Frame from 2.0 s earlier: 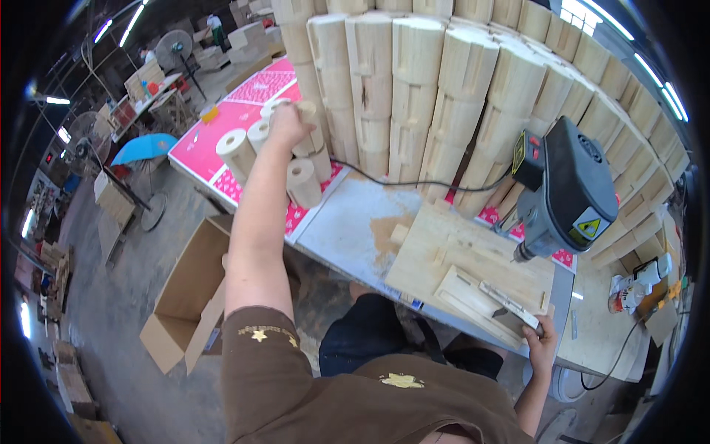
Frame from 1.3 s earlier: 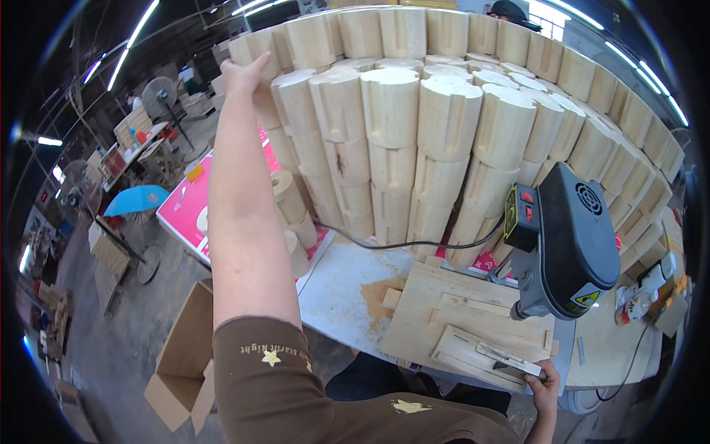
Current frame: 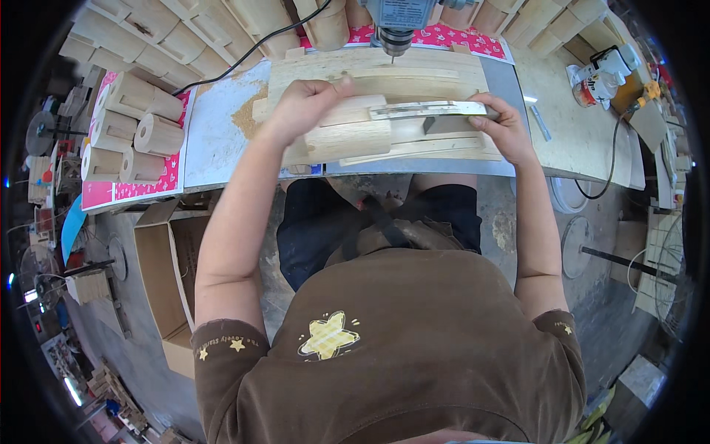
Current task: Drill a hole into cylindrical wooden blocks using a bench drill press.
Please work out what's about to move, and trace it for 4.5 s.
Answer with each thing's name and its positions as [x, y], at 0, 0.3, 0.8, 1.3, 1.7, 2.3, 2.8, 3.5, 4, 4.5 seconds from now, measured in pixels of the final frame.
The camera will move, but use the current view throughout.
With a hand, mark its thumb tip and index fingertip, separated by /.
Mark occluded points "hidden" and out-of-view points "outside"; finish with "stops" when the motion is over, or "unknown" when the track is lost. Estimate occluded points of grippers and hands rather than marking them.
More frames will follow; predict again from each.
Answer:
cylindrical wooden block: [347, 127] [372, 123] [372, 82] [379, 83] [369, 85] [370, 86] [371, 85] [397, 83] [396, 83] [370, 90]
wooden jig with metal guide strip: [422, 131] [417, 131] [407, 92] [416, 94] [406, 96] [407, 97] [408, 95] [434, 95] [432, 94] [422, 102]
drill press feed lever with red knob: hidden hidden hidden hidden outside [484, 13] [477, 29] [476, 25] outside hidden
left hand: [350, 83]/[343, 94] [292, 76]/[313, 77] [370, 130]/[339, 94] [365, 120]/[345, 87] [354, 122]/[338, 92] [353, 124]/[338, 92] [352, 122]/[339, 91] [380, 121]/[364, 86] [383, 118]/[366, 86] [357, 122]/[344, 101]
right hand: [467, 120]/[463, 102] [449, 125]/[449, 104] [443, 87]/[448, 64] outside outside [507, 27]/[502, 25] [483, 53]/[480, 57] [475, 55]/[474, 61] outside [459, 95]/[458, 78]

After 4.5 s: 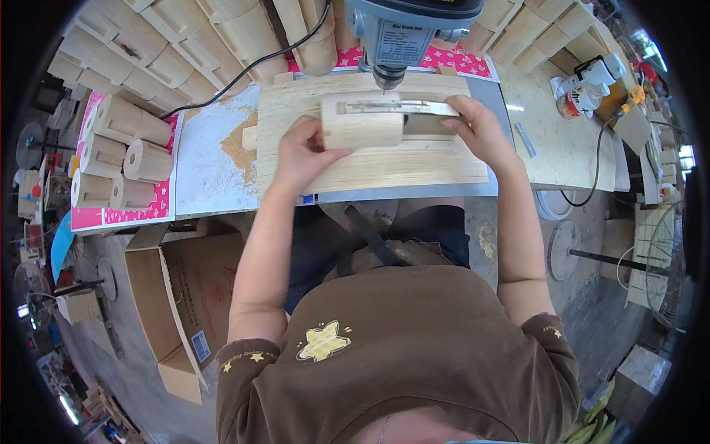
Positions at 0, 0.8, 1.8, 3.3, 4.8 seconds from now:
cylindrical wooden block: [362, 120] [327, 149] [375, 112] [385, 111] [372, 122]
wooden jig with metal guide strip: [413, 130] [407, 153] [407, 121] [418, 124] [417, 127]
left hand: [350, 152]/[336, 130] [302, 132]/[301, 145] [361, 158]/[338, 123] [365, 149]/[350, 120] [353, 155]/[341, 130]
right hand: [449, 121]/[448, 104] [461, 142]/[458, 126] [442, 121]/[451, 97] outside [449, 122]/[458, 104]

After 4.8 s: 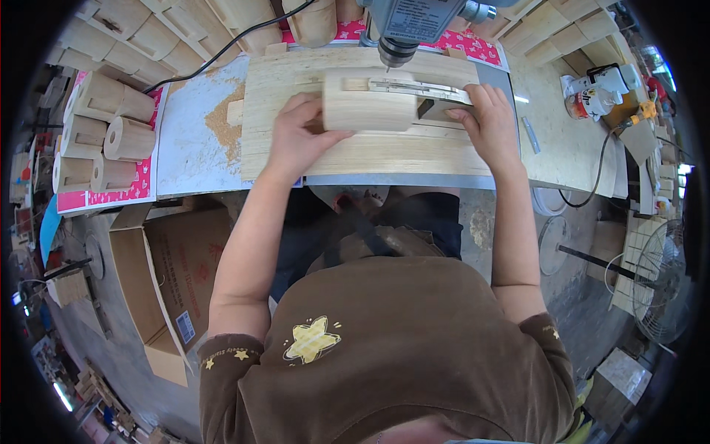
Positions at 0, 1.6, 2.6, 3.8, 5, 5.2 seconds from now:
cylindrical wooden block: [369, 101] [366, 90] [390, 90] [403, 91] [92, 135] [92, 133]
wooden jig with metal guide strip: [419, 110] [405, 105] [427, 106] [439, 102] [414, 145] [418, 147]
left hand: [346, 135]/[335, 108] [350, 128]/[329, 94] [367, 128]/[348, 93] [382, 123]/[362, 96] [91, 105]/[75, 104] unknown

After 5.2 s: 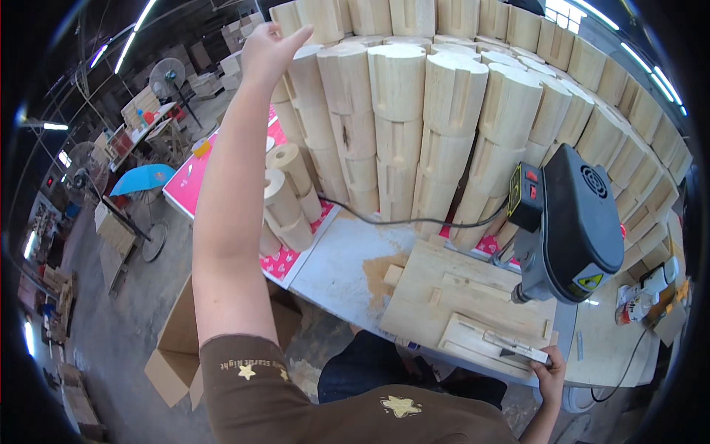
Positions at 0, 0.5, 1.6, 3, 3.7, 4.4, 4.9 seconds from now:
cylindrical wooden block: [287, 19] [323, 7] [463, 343] [479, 297] [475, 297] [497, 305] [496, 306]
wooden jig with metal guide strip: [497, 345] [494, 347] [489, 346] [499, 312] [496, 312] [516, 318] [515, 319]
drill press feed lever with red knob: hidden hidden hidden hidden [580, 281] [557, 293] [597, 221]
left hand: [311, 35]/[280, 32] [327, 7]/[283, 2] [473, 330]/[468, 317] [454, 320]/[455, 289] [450, 320]/[451, 290] [472, 324]/[472, 293] [470, 321]/[474, 298]
right hand: [532, 366]/[538, 358] [526, 367]/[534, 359] [527, 346]/[532, 331] [623, 228]/[612, 232] [585, 301]/[583, 295] [543, 320]/[546, 316] [605, 220]/[606, 231]

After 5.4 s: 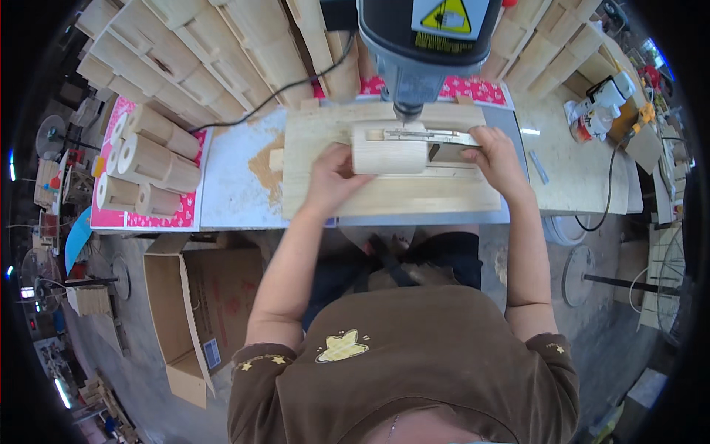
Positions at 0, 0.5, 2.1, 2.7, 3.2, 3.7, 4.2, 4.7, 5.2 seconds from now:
cylindrical wooden block: [389, 149] [343, 178] [384, 146] [382, 147] [410, 145] [413, 146] [412, 144] [336, 162] [315, 193]
wooden jig with metal guide strip: [426, 155] [418, 181] [419, 156] [418, 158] [442, 156] [444, 158] [444, 155] [424, 168] [399, 186]
drill press feed lever with red knob: [504, 9] hidden hidden [485, 104] [484, 105] [484, 105] hidden hidden hidden
left hand: [373, 176]/[364, 156] [318, 164]/[317, 182] [371, 180]/[353, 151] [370, 180]/[353, 152] [394, 177]/[375, 149] [394, 177]/[377, 149] [397, 175]/[384, 153] [322, 187]/[313, 170] [285, 180]/[293, 191]
right hand: [468, 151]/[473, 138] [466, 171]/[467, 153] outside [471, 139]/[471, 134] unknown

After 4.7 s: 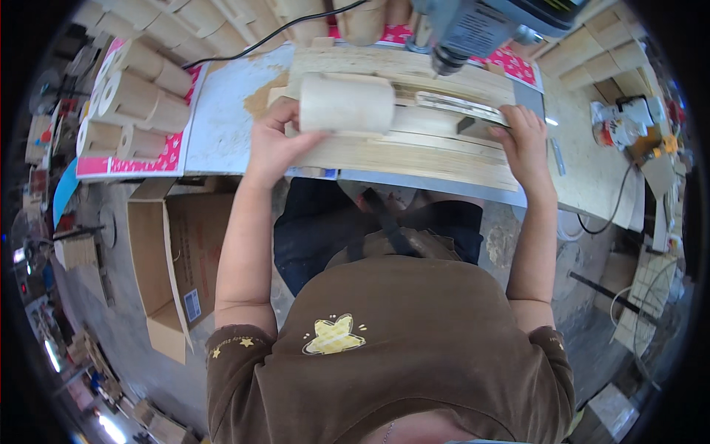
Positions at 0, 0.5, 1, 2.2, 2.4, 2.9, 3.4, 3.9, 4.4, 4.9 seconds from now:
cylindrical wooden block: [346, 104] [319, 136] [409, 125] [405, 94] [402, 94] [417, 97] [427, 98] [428, 97] [423, 100] [204, 115]
wooden jig with metal guide strip: [444, 127] [415, 141] [440, 141] [442, 113] [440, 113] [451, 115] [461, 117] [462, 116] [460, 116] [414, 142]
drill press feed lever with red knob: hidden hidden hidden [562, 54] [535, 71] [535, 70] [535, 69] [568, 36] hidden hidden
left hand: [326, 130]/[318, 111] [285, 117]/[293, 132] [373, 110]/[371, 130] [385, 129]/[363, 92] [384, 130]/[362, 91] [397, 129]/[376, 90] [409, 131]/[387, 92] [406, 130]/[388, 96] [405, 130]/[395, 101] [197, 113]/[180, 99]
right hand: [495, 128]/[498, 110] [469, 139]/[476, 120] [468, 136]/[474, 116] [597, 55]/[589, 46] [521, 108]/[518, 106] outside/[584, 1] [537, 103]/[527, 95] [598, 26]/[582, 25] [499, 101]/[503, 83] [474, 150]/[478, 134]

